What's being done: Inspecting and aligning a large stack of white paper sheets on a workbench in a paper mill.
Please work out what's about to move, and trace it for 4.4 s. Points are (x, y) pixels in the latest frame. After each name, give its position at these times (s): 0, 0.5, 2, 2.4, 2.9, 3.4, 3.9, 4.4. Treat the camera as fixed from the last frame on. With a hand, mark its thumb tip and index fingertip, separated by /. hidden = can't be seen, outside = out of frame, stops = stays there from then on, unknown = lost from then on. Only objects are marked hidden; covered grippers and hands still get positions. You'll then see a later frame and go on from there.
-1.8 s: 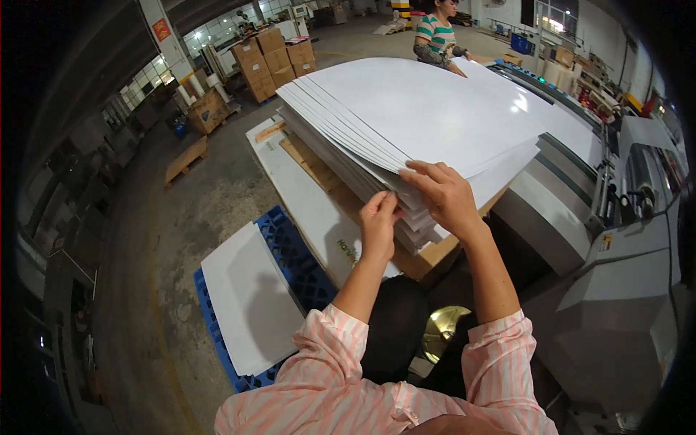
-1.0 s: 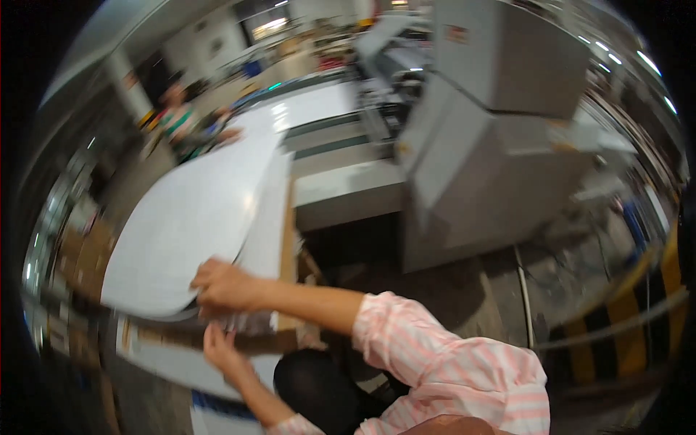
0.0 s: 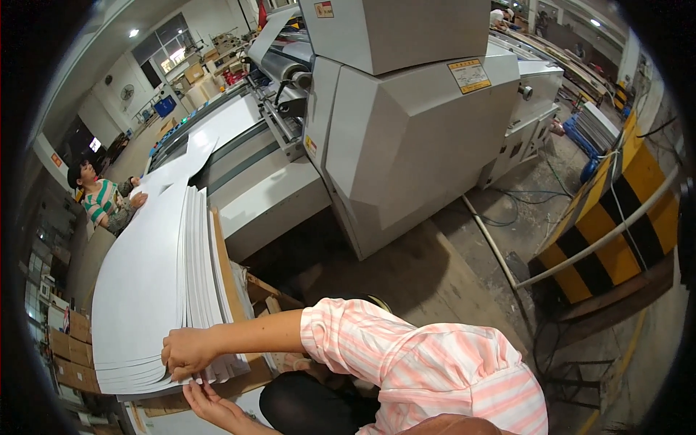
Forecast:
left hand: (188, 384)/(185, 376) (181, 385)/(182, 374) (163, 355)/(166, 351) (165, 356)/(167, 352) (168, 360)/(170, 356) (166, 357)/(171, 352) (167, 358)/(172, 354) (165, 362)/(167, 356)
right hand: (179, 382)/(178, 377) (152, 351)/(162, 351) (305, 413)/(296, 407) (300, 406)/(296, 401) stops

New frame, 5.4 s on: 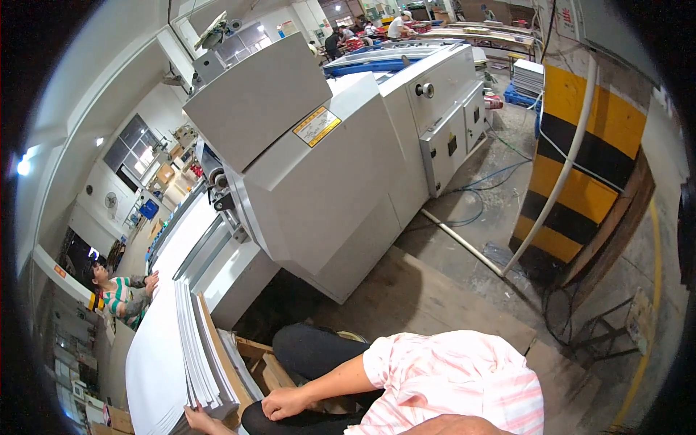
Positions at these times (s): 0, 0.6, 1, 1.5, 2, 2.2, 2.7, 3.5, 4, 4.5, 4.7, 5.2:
large white paper sheets: (155, 357) (155, 353) (154, 355) (156, 358) (156, 371) (152, 376) (153, 384) (150, 382) (148, 384) (151, 388) (152, 385) (146, 386)
left hand: (181, 405)/(185, 403) (182, 405)/(186, 405) (185, 408)/(189, 406) (186, 413)/(189, 410) (198, 406)/(196, 402) (192, 396)/(197, 394) (196, 400)/(202, 398) (197, 402)/(198, 399) (195, 405)/(198, 399) (195, 421)/(193, 418) (196, 415)/(196, 414) (191, 408)/(190, 416)
right hand: (275, 420)/(275, 418) (276, 421)/(275, 419) (278, 423)/(278, 421) (280, 426)/(278, 424) (278, 417)/(279, 416) (264, 413)/(264, 414) (182, 372)/(180, 372) (191, 393)/(188, 390) (192, 394)/(188, 393) (196, 403)/(192, 401) (195, 402)/(194, 398) (179, 392)/(177, 392)

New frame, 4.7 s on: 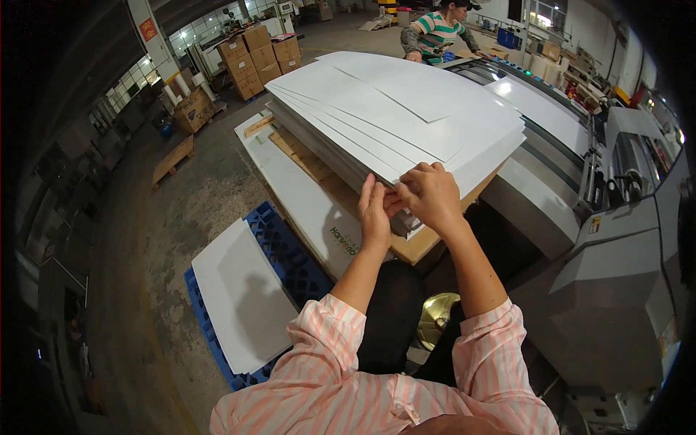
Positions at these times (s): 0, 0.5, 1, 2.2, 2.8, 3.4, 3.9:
large white paper sheets: (399, 111) (401, 106) (406, 95) (403, 98) (407, 102) stops
left hand: (377, 183)/(372, 175) (389, 179)/(367, 169) (389, 186)/(378, 177) (388, 178)/(388, 177) (391, 180)/(399, 181) (395, 191)/(388, 176) (385, 184)/(365, 174)
right hand: (403, 188)/(406, 183) (414, 165)/(413, 161) (427, 142)/(422, 140) (416, 154)/(411, 151) (404, 174)/(400, 166) (408, 162)/(404, 156) (418, 184)/(403, 170)

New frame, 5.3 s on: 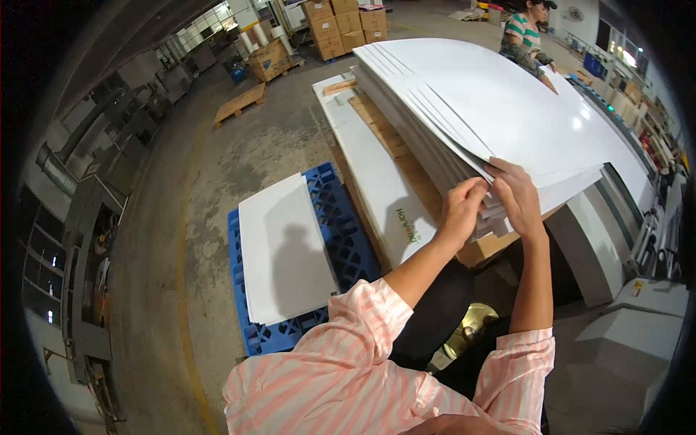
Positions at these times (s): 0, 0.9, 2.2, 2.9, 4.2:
large white paper sheets: (484, 107) (496, 109) (494, 98) (491, 98) (503, 97)
left hand: (484, 183)/(490, 193) (472, 179)/(466, 165) (480, 186)/(482, 195) (487, 196)/(487, 197) (481, 194)/(474, 175)
right hand: (495, 183)/(493, 171) (501, 189)/(490, 168) (504, 183)/(509, 167) (501, 180)/(499, 173) (500, 182)/(497, 171)

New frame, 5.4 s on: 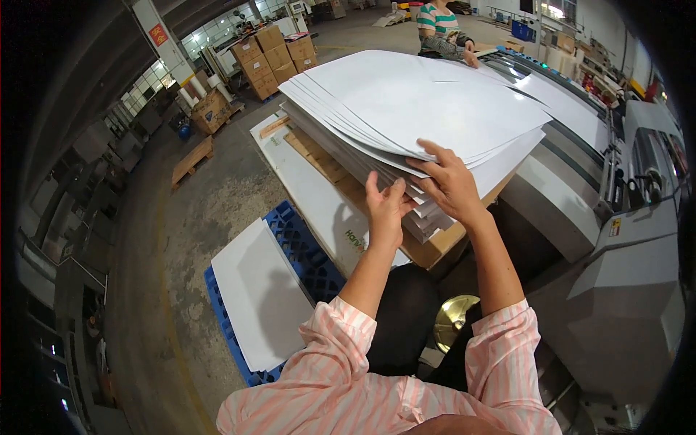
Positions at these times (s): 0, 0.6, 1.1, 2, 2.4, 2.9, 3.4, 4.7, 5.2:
large white paper sheets: (419, 103) (422, 101) (473, 108) (473, 116) (462, 113) (468, 114) (419, 99) (419, 95) (416, 104)
left hand: (402, 180)/(387, 170) (406, 193)/(408, 197) (395, 188)/(400, 178) (378, 169)/(381, 166) (374, 176)/(372, 166) (375, 171)/(370, 166) (404, 188)/(412, 198) (418, 196)/(416, 184) (415, 196)/(416, 185)
right hand: (421, 174)/(417, 161) (410, 176)/(407, 173) (423, 139)/(419, 151) (397, 185)/(404, 175) (391, 174)/(406, 173) (400, 178)/(406, 175) (413, 164)/(415, 164) (430, 155)/(426, 156) (428, 182)/(420, 171)

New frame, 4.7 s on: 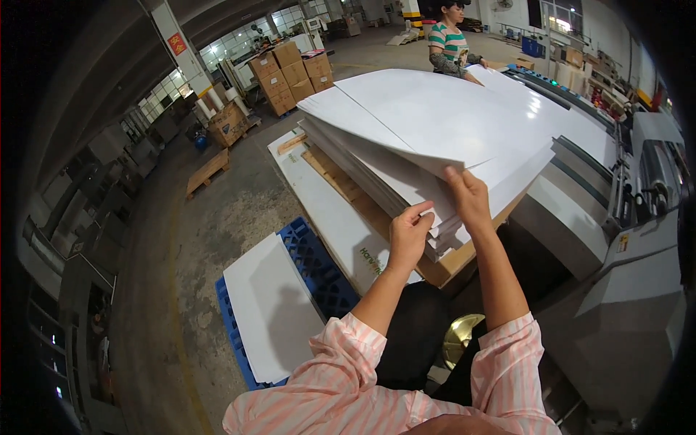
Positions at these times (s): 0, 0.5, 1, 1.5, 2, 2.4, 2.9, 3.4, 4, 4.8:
left hand: (432, 215)/(430, 203) (430, 215)/(431, 205) (420, 207)/(415, 194) (422, 203)/(410, 189) (413, 203)/(405, 193) (414, 202)/(425, 204) (415, 202)/(425, 201) (422, 208)/(428, 211) (423, 205)/(430, 212) (424, 206)/(435, 205)
right hand: (445, 176)/(441, 176) (442, 202)/(435, 191) (456, 208)/(439, 197) (440, 204)/(440, 196) (437, 195)/(441, 197) (432, 205)/(439, 202) (437, 202)/(442, 199) (437, 187)/(446, 188) (438, 200)/(435, 187) (431, 205)/(435, 193)

